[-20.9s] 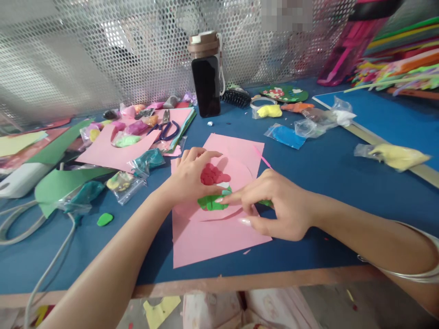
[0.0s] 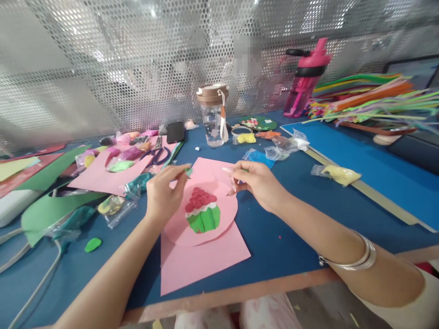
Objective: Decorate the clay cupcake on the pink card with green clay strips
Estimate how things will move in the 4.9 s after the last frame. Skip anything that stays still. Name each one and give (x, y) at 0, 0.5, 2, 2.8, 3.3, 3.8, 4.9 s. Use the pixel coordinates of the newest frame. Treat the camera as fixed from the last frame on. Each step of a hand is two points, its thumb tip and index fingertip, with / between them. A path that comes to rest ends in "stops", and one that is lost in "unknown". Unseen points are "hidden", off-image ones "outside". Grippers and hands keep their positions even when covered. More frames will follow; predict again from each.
green clay lump: (232, 186) (241, 183) hidden (243, 199) (240, 195) (238, 191) (265, 174)
left hand: (184, 174)/(187, 167) (192, 180)/(196, 172) (259, 252)/(276, 226) (210, 193)/(220, 189) (211, 193)/(221, 184) (221, 200)/(223, 197) (203, 188)/(210, 184)
right hand: (226, 169)/(233, 177) (222, 171)/(222, 186) (240, 205)/(230, 210) (227, 192)/(217, 198) (214, 194)/(219, 204) (210, 199)/(217, 210) (250, 156)/(261, 175)

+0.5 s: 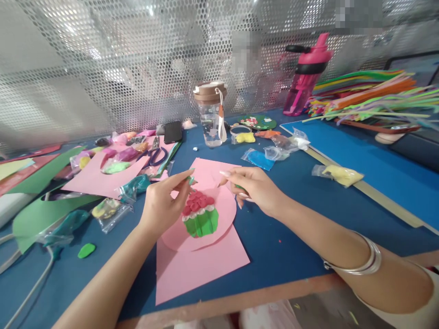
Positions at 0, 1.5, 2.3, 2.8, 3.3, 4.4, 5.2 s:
green clay lump: (239, 186) hidden (241, 204) (239, 200) (237, 195) (265, 177) hidden
left hand: (189, 183)/(193, 174) (259, 260)/(277, 233) (207, 197)/(217, 193) (209, 197)/(219, 189) (219, 204)/(221, 202) (201, 192)/(207, 188) (205, 196)/(208, 193)
right hand: (220, 174)/(220, 189) (239, 210)/(228, 215) (224, 197)/(214, 202) (211, 199)/(217, 209) (207, 204)/(215, 215) (249, 158)/(261, 178) (226, 174)/(231, 195)

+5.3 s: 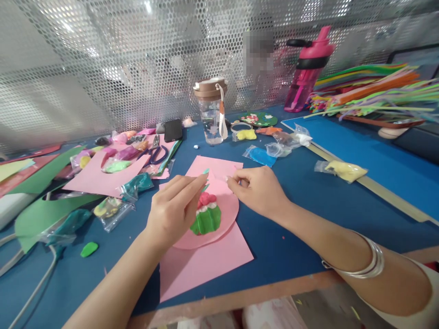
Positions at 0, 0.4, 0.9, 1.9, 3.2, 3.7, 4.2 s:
small green clay piece: hidden hidden hidden hidden (245, 201) (249, 210) (256, 220)
left hand: (198, 189)/(211, 183) (204, 191)/(217, 187) (210, 198)/(218, 191) (243, 227)/(255, 205) (253, 251)/(257, 204) (254, 257)/(267, 215) (259, 270)/(261, 206)
right hand: (230, 179)/(242, 195) (231, 184)/(234, 194) (231, 188)/(240, 198) unknown

